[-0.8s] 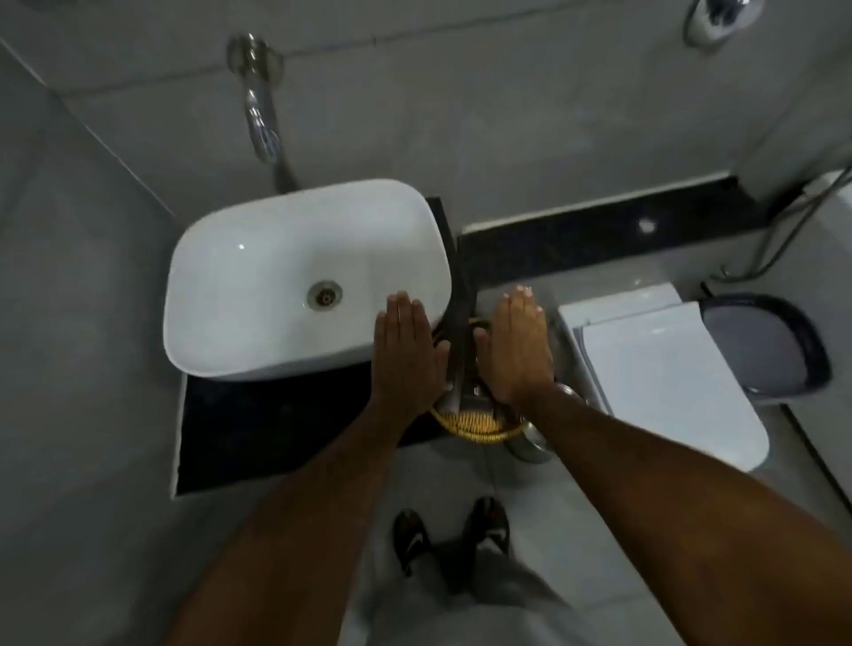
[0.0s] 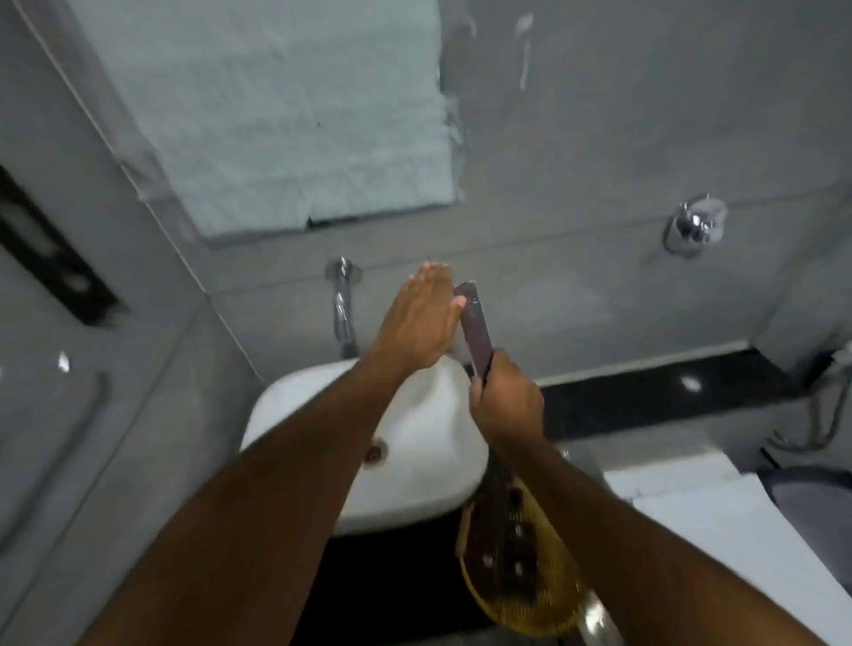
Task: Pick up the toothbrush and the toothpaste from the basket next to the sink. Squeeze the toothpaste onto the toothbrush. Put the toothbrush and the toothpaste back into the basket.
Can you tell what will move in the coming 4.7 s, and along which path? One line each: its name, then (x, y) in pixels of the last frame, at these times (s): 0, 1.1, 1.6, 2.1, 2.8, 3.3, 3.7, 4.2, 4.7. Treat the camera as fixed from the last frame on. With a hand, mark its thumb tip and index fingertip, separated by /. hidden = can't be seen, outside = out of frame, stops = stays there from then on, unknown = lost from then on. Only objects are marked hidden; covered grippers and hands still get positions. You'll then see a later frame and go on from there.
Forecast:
long dark brown cardboard box: (477, 336) (370, 116) (302, 98) (350, 40) (328, 59) (594, 250) (711, 505) (640, 601) hidden
white toothbrush: hidden (332, 223) (319, 216) (305, 209) (202, 68) (514, 256) (656, 496) (593, 583) (647, 531)
small white and blue toothpaste tube: hidden hidden (326, 229) (318, 205) (226, 81) (524, 265) (670, 512) (601, 593) (659, 545)
left hand: (456, 300)/(446, 283) (312, 170)/(330, 178) (307, 219)/(345, 227) (306, 219)/(328, 230) (223, 89)/(243, 98) (523, 275)/(526, 280) (674, 520)/(665, 517) (604, 602)/(598, 603) (658, 551)/(655, 553)
right hand: (478, 376)/(489, 368) (385, 103)/(368, 94) (320, 88)/(291, 75) (378, 28)/(351, 7) (342, 113)/(344, 77) (590, 284)/(601, 273) (708, 530)/(717, 517) (643, 616)/(644, 602) (702, 574)/(693, 574)

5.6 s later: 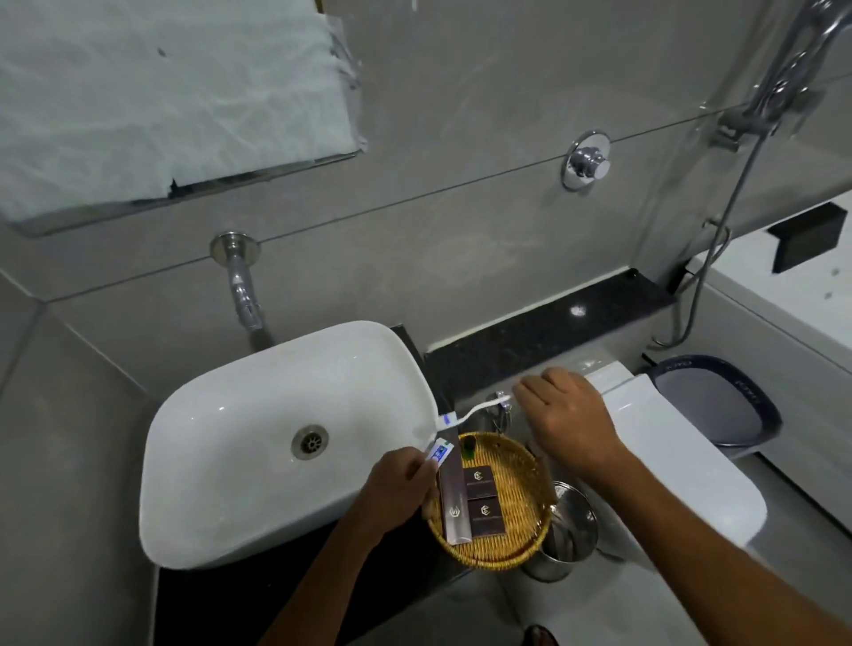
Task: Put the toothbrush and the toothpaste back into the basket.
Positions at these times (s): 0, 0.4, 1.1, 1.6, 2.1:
white toothbrush: (490, 404) (511, 451) (505, 459) (501, 468) (506, 478)
small white and blue toothpaste tube: (438, 454) (446, 471) (440, 482) (438, 482) (498, 477)
left hand: (434, 459)/(432, 487) (443, 482)/(448, 502) (438, 490)/(445, 498) (435, 490)/(442, 497) (492, 485)/(496, 493)
right hand: (522, 408)/(520, 392) (506, 474)/(517, 484) (509, 478)/(510, 481) (500, 491)/(502, 493) (513, 471)/(506, 472)

